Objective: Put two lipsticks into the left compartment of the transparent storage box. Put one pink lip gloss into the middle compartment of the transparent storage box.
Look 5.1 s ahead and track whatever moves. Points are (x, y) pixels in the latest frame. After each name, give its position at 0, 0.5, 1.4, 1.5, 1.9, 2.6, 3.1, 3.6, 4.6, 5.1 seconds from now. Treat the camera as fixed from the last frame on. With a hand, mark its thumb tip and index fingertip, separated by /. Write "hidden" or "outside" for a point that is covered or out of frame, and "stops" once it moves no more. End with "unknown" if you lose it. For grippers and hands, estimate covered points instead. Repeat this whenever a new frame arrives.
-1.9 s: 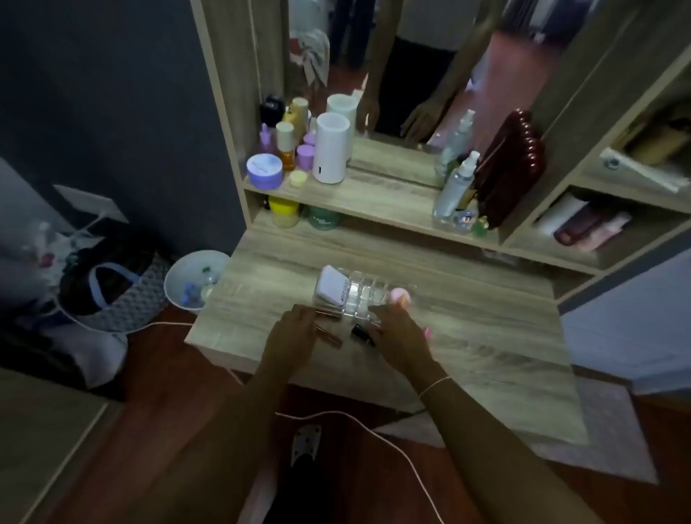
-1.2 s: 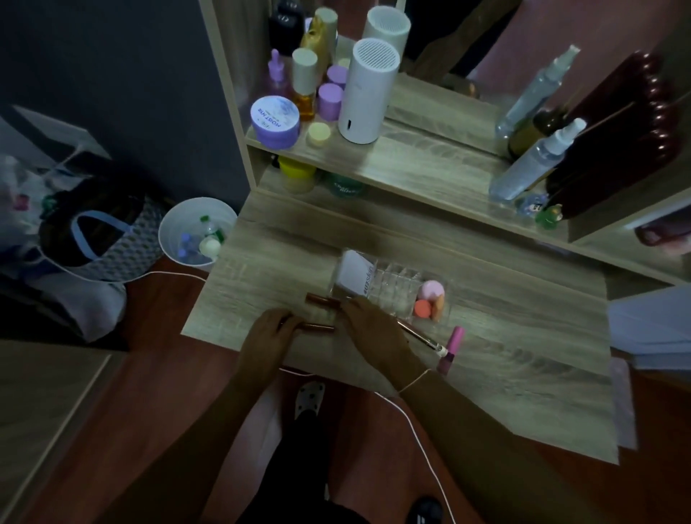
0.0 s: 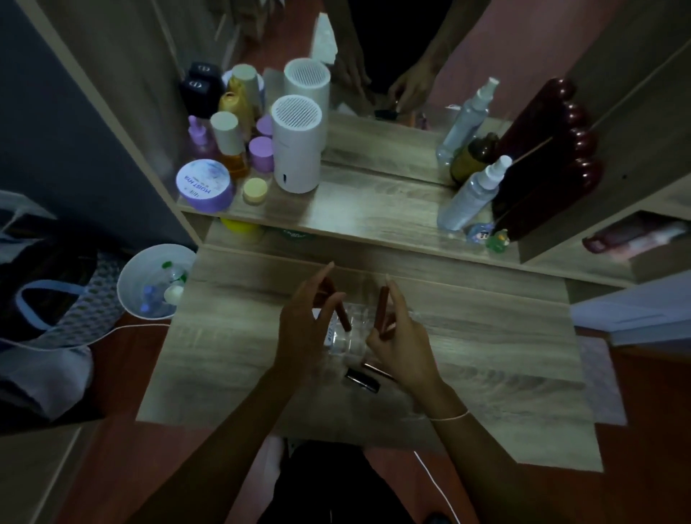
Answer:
slim brown lipstick: (339, 310) (344, 287) (346, 303) stops
slim brown lipstick: (381, 308) (378, 295) (369, 306) stops
pink lip gloss: (429, 380) (429, 380) (429, 380) (429, 380) (429, 380) (429, 380) (429, 380) (461, 374) (439, 326) (413, 311)
slim rose-gold cosmetic stick: (379, 371) (379, 371) (379, 371) (379, 371) (379, 371) (379, 371) (379, 371) (386, 370) (408, 337) (355, 324)
left hand: (340, 296)/(330, 264) (348, 293)/(342, 264) (351, 313)/(347, 292) (349, 313)/(347, 291) (350, 313)/(347, 292) (378, 382)/(386, 361) (376, 420)/(394, 399) (416, 397)/(421, 387) (421, 348)/(416, 322) (365, 328)/(361, 316)
right hand: (370, 335)/(387, 277) (364, 313)/(379, 278) (363, 317)/(365, 303) (363, 317)/(365, 303) (364, 318)/(366, 302) (426, 366)/(436, 342) (444, 405)/(451, 379) (455, 384)/(467, 352) (429, 334)/(437, 318) (409, 314)/(405, 307)

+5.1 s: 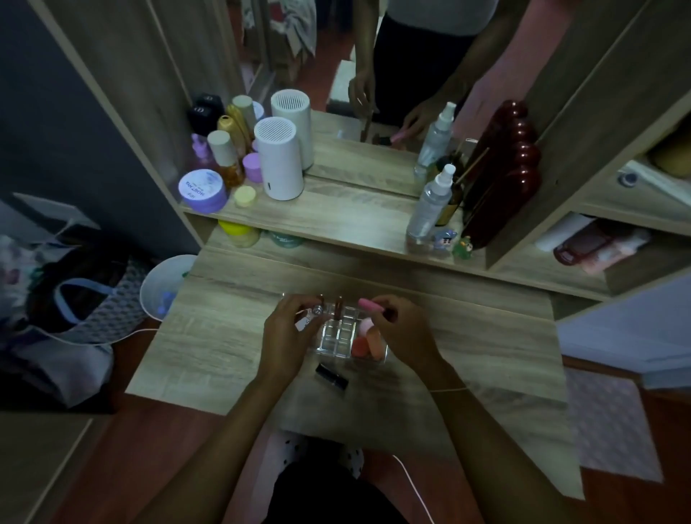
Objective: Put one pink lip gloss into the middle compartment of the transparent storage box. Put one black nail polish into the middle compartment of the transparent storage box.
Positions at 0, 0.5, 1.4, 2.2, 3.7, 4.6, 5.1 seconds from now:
pink lip gloss: (376, 308) (368, 313) (351, 309) stops
black nail polish: (331, 377) (331, 377) (331, 377) (326, 374) (342, 328) (336, 326) (333, 325)
left hand: (325, 317)/(321, 304) (320, 316)/(315, 306) (326, 318)/(322, 311) (286, 352)/(284, 337) (278, 366)/(262, 340) stops
right hand: (371, 310)/(370, 305) (359, 316)/(364, 310) (347, 317)/(351, 307) (336, 363)/(335, 352) (329, 334)/(338, 319) (333, 331)/(338, 325) (331, 324)/(337, 315)

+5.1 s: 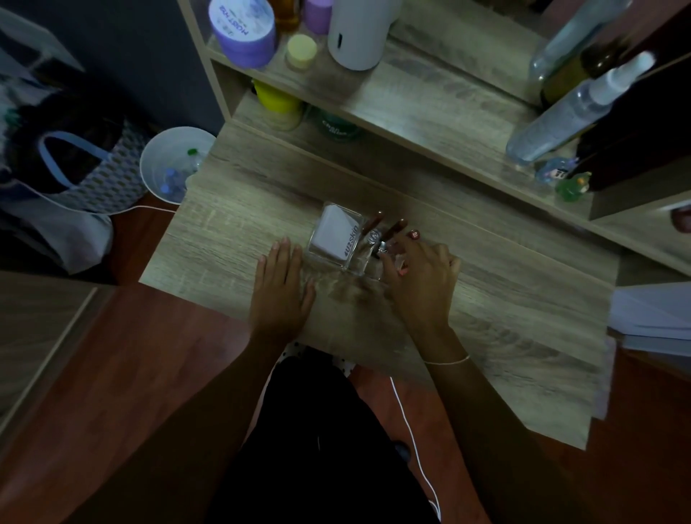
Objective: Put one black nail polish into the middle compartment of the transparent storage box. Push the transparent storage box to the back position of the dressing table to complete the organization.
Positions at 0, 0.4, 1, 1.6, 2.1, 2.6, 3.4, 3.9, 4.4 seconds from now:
transparent storage box: (367, 251) (367, 251) (367, 251) (367, 251) (367, 251) (377, 253) (435, 262) (499, 274) (519, 271)
slim brown lipstick: (373, 223) (373, 223) (373, 223) (373, 223) (373, 223) (373, 223) (433, 233) (497, 246) (520, 242)
slim brown lipstick: (394, 229) (394, 229) (394, 229) (394, 229) (394, 229) (394, 231) (454, 241) (523, 256) (544, 251)
pink lip gloss: (410, 237) (410, 237) (410, 237) (410, 237) (410, 237) (407, 239) (468, 251) (538, 265) (560, 260)
black nail polish: (382, 250) (380, 251) (380, 251) (380, 251) (380, 251) (381, 251) (439, 260) (504, 272) (526, 269)
slim rose-gold cosmetic stick: (373, 240) (373, 240) (373, 240) (373, 240) (373, 240) (373, 238) (436, 248) (506, 261) (528, 257)
orange makeup puff: hidden hidden (435, 278) (435, 287) (429, 287) (430, 287) (481, 299) (540, 311) (559, 304)
left hand: (312, 283)/(294, 250) (312, 284)/(294, 251) (310, 285)/(294, 251) (309, 283)/(292, 249) (298, 269)/(299, 247) (310, 234)/(318, 218) (382, 264)/(383, 227) (472, 277)/(461, 255) (475, 274)/(464, 245)
right hand: (387, 251)/(393, 241) (430, 260)/(445, 242) (429, 283)/(440, 271) (418, 294)/(446, 272) (419, 321)/(438, 298) (438, 291)/(431, 283) (490, 305)/(485, 297) (547, 316)/(546, 308) (574, 309)/(563, 308)

